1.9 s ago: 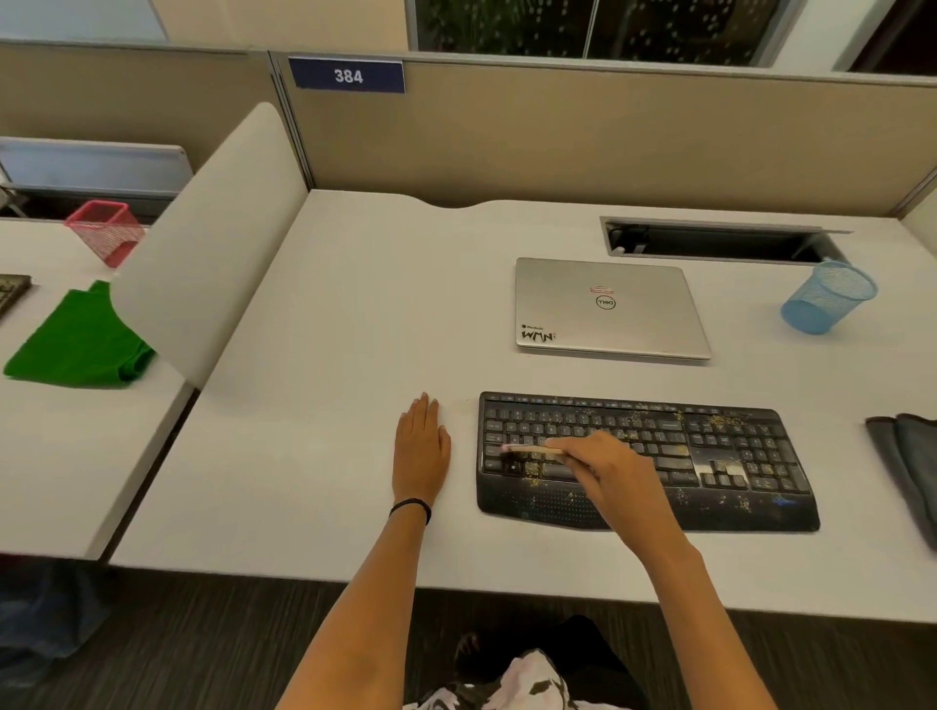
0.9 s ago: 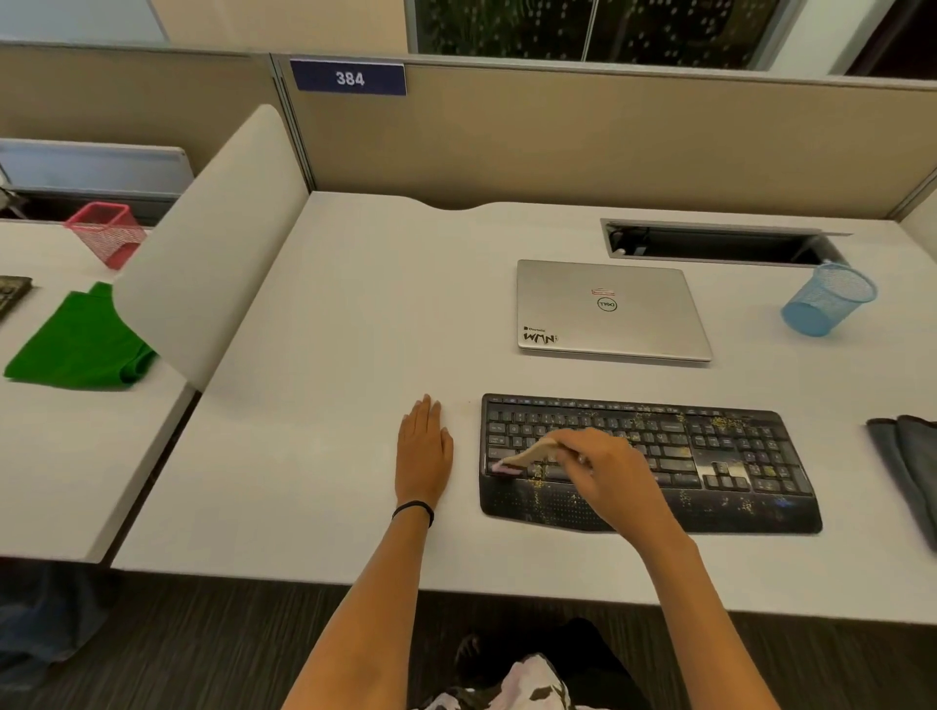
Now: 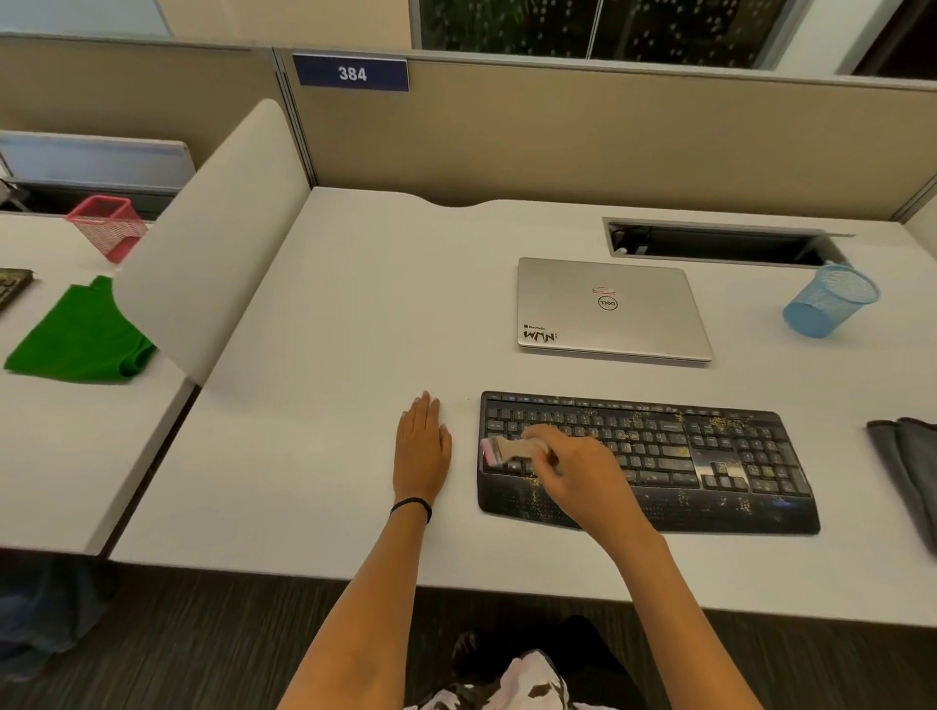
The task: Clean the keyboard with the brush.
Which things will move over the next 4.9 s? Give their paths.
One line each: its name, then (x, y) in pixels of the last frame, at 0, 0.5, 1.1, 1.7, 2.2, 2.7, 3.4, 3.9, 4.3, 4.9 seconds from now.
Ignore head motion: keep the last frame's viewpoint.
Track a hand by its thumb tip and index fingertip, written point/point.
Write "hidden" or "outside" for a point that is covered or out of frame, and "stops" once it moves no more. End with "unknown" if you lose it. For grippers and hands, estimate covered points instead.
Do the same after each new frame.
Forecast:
small wooden brush with pink bristles: (515, 449) (502, 459) (550, 465) (548, 463) (544, 470) (542, 471) (524, 473) (529, 489) (524, 509) (536, 490)
right hand: (532, 446)/(519, 432) (525, 449)/(509, 437) (574, 466)/(557, 452) (569, 469)/(552, 455) (559, 471)/(545, 456) (562, 467)/(547, 454) (547, 485)/(528, 472) (547, 489)/(520, 477) (539, 496)/(517, 489) (554, 489)/(529, 480)

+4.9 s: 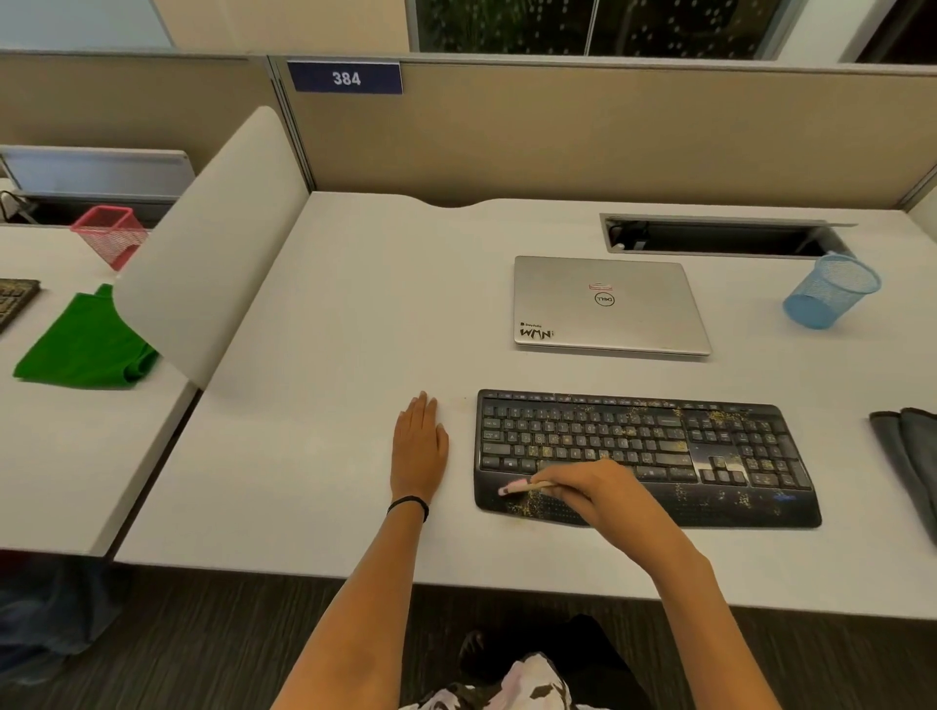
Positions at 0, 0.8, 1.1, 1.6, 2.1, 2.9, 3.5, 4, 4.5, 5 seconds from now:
small wooden brush with pink bristles: (529, 486) (530, 493) (541, 491) (539, 499) (538, 493) (538, 483) (559, 491) (564, 494) (558, 479) (563, 486)
right hand: (546, 485)/(522, 476) (548, 495)/(525, 484) (562, 493)/(539, 484) (558, 497)/(538, 488) (562, 500)/(538, 485) (561, 491)/(539, 476) (574, 494)/(556, 483) (582, 496)/(562, 485) (583, 492)/(562, 474) (583, 493)/(563, 477)

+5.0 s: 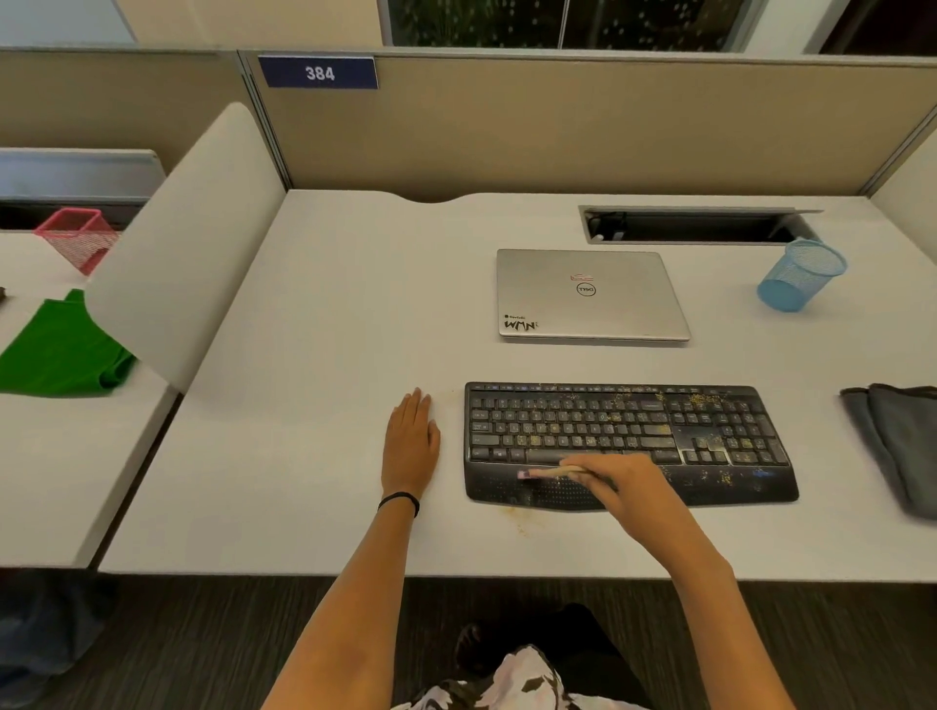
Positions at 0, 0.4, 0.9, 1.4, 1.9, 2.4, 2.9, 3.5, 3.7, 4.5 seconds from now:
small wooden brush with pink bristles: (552, 471) (544, 477) (549, 499) (557, 447) (556, 441) (551, 446) (551, 448) (546, 441) (548, 440) (532, 491)
right hand: (572, 477)/(552, 463) (572, 484)/(551, 469) (573, 487)/(551, 480) (579, 439)/(564, 430) (574, 439)/(560, 422) (571, 428)/(561, 436) (572, 420)/(558, 417) (567, 419)/(558, 412) (566, 418)/(558, 412) (548, 463)/(533, 457)

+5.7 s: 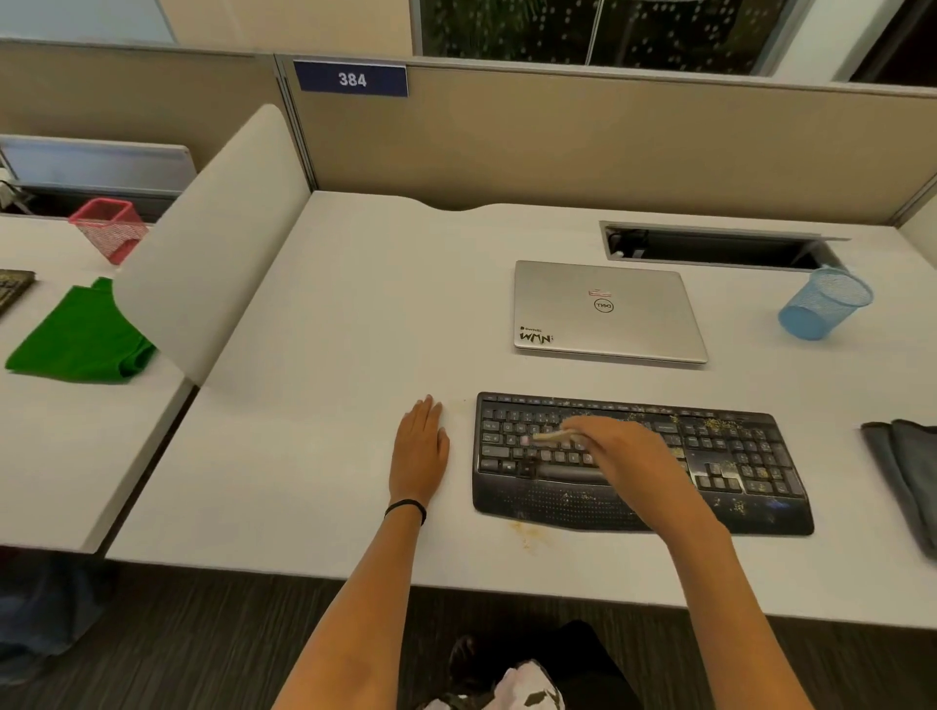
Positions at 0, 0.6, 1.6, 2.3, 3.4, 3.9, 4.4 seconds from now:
small wooden brush with pink bristles: (553, 436) (555, 460) (564, 489) (546, 486) (580, 503) (544, 507) (547, 511)
right hand: (581, 437)/(557, 420) (573, 453)/(552, 448) (573, 478)/(565, 486) (564, 495)/(533, 474) (603, 518)/(583, 497) (574, 514)/(554, 496) (569, 517)/(547, 500)

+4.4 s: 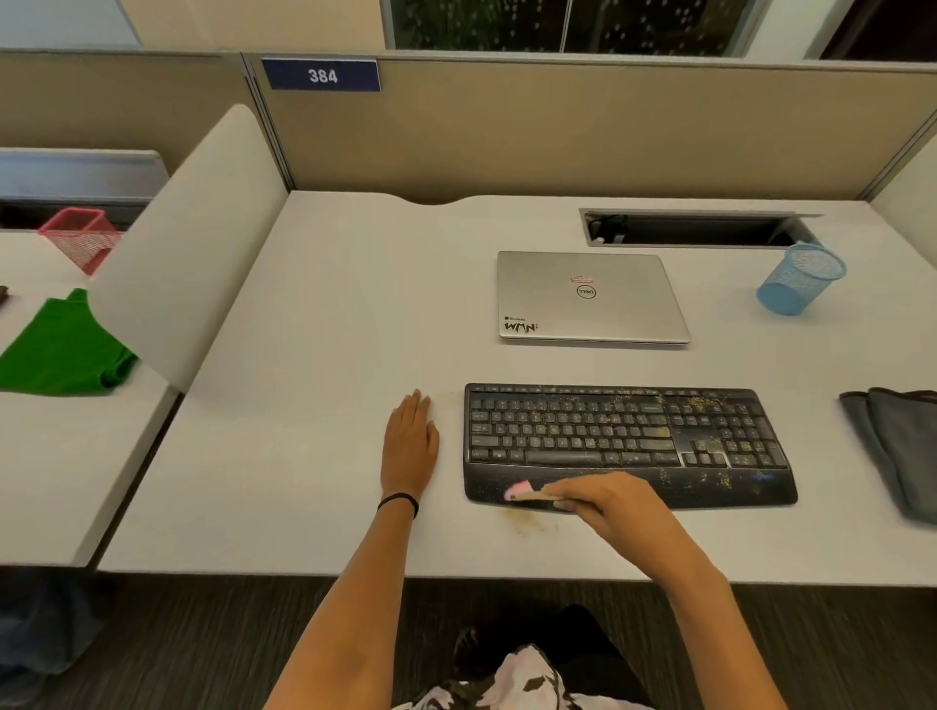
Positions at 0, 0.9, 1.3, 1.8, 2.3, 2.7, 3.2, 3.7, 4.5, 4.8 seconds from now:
small wooden brush with pink bristles: (536, 495) (572, 491) (569, 488) (548, 474) (532, 461) (540, 473) (533, 449) (534, 461) (527, 446) (524, 447)
right hand: (558, 499)/(536, 484) (592, 496)/(570, 482) (591, 492)/(572, 476) (565, 480)/(546, 463) (554, 480)/(546, 467) (567, 476)/(549, 462) (557, 449)/(550, 430) (549, 457)/(539, 441) (538, 437)/(531, 430) (534, 444)/(525, 437)

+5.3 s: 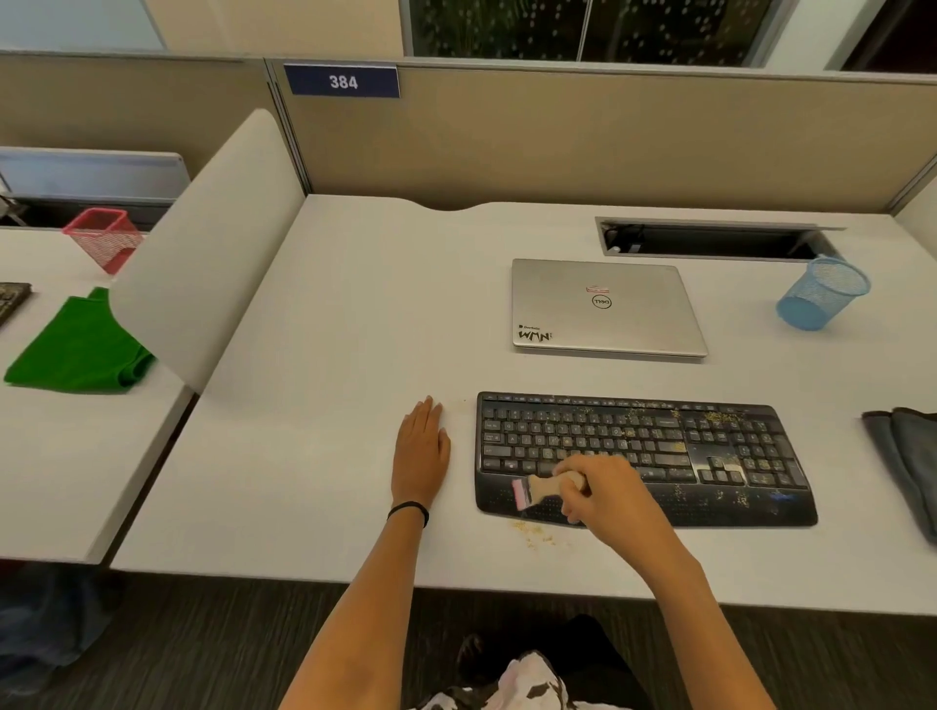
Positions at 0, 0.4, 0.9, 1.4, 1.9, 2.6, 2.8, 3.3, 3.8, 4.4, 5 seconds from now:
small wooden brush with pink bristles: (545, 487) (544, 489) (564, 455) (559, 457) (558, 475) (562, 442) (561, 450) (570, 469) (577, 442) (566, 447) (555, 455)
right hand: (561, 472)/(547, 468) (566, 474)/(548, 466) (585, 446)/(576, 435) (578, 448)/(567, 438) (578, 459)/(561, 454) (581, 445)/(576, 427) (586, 445)/(575, 432) (598, 466)/(577, 452) (605, 444)/(591, 429) (587, 446)/(575, 435) (582, 456)/(555, 437)

